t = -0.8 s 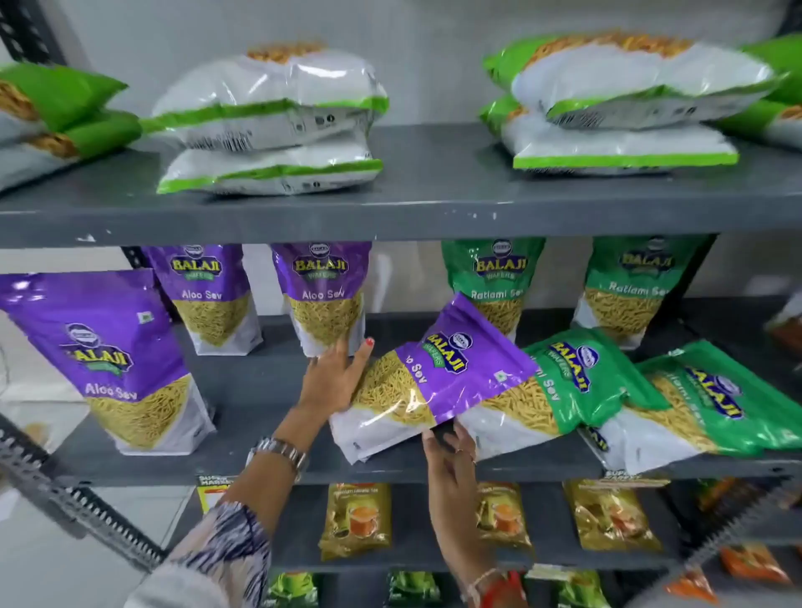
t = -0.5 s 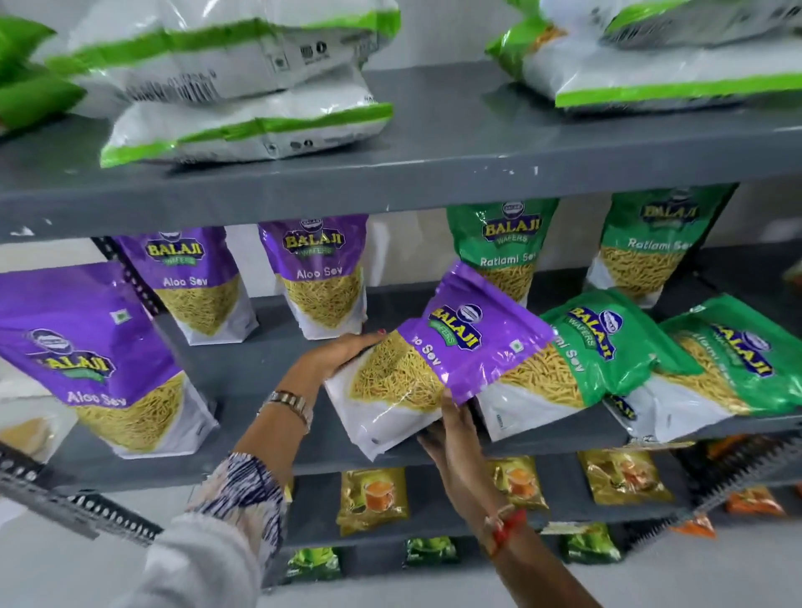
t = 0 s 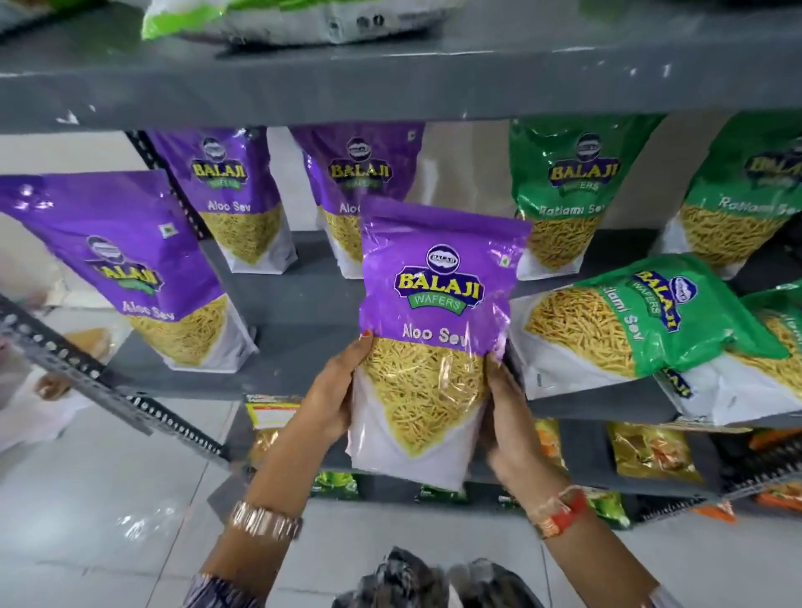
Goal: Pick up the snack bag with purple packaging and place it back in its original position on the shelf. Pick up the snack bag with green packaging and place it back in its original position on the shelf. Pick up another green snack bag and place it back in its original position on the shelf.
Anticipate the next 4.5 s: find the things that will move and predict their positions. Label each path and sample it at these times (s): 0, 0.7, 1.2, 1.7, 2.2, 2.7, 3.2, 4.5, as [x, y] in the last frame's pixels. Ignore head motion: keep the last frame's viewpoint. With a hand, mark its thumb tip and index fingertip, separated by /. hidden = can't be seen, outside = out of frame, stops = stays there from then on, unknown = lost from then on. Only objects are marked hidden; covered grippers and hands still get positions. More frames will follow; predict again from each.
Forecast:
purple Balaji Aloo Sev bag: [432, 332] [337, 276] [314, 295] stops
green Balaji Ratlami Sev bag: [633, 326] [633, 326] [633, 326] [601, 326] [609, 313] [597, 283] [568, 270] [592, 272]
green Balaji Ratlami Sev bag: [752, 364] [752, 364] [752, 364] [752, 364] [752, 364] [752, 364] [752, 364] outside
left hand: [379, 340]/[401, 349] [283, 286]/[301, 278] [280, 316]/[255, 302] [577, 261]/[533, 258] [580, 353]/[562, 304] [570, 367]/[543, 294] [556, 339]/[510, 277] outside/[790, 368]
right hand: [481, 349]/[462, 345] [395, 286]/[376, 296] [456, 328]/[463, 309] [590, 334]/[594, 351] [591, 361]/[581, 346] [604, 367]/[616, 315] [584, 330]/[593, 284] outside

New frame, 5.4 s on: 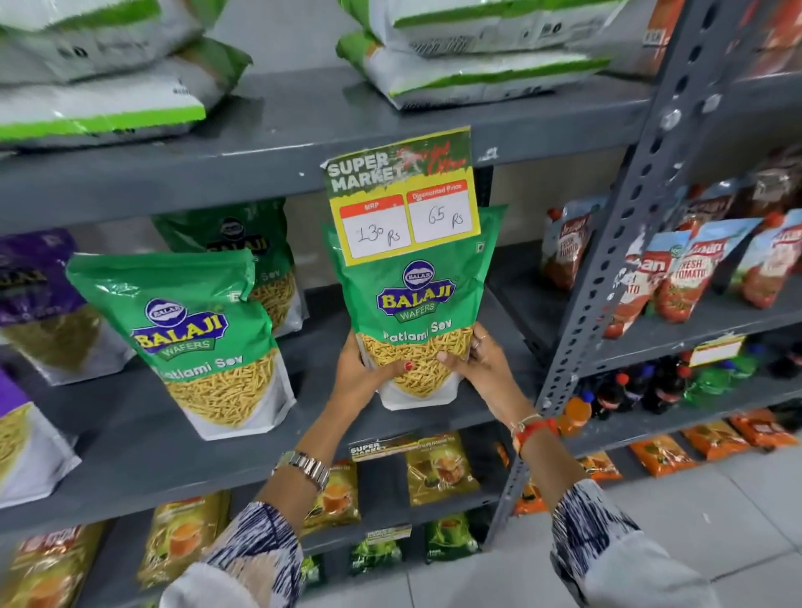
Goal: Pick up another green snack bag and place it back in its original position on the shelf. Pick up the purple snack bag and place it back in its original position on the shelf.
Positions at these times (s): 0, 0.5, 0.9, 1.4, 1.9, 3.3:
purple Balaji Aloo Sev bag: [21, 439] [21, 439] [21, 439] [21, 439] [21, 439] [102, 376]
green Balaji Ratlami Sev bag: [194, 345] [194, 345] [194, 345] [194, 345] [218, 352] [227, 351]
green Balaji Ratlami Sev bag: [416, 316] [432, 314] [446, 321] stops
left hand: [411, 370]/[381, 330] [431, 395]/[390, 340] [404, 390]/[364, 350] [143, 373]/[131, 367] [173, 385]/[209, 361] outside
right hand: [438, 361]/[447, 325] [436, 382]/[463, 326] [454, 383]/[494, 342] [250, 411]/[293, 360] [249, 418]/[292, 371] outside/[57, 410]

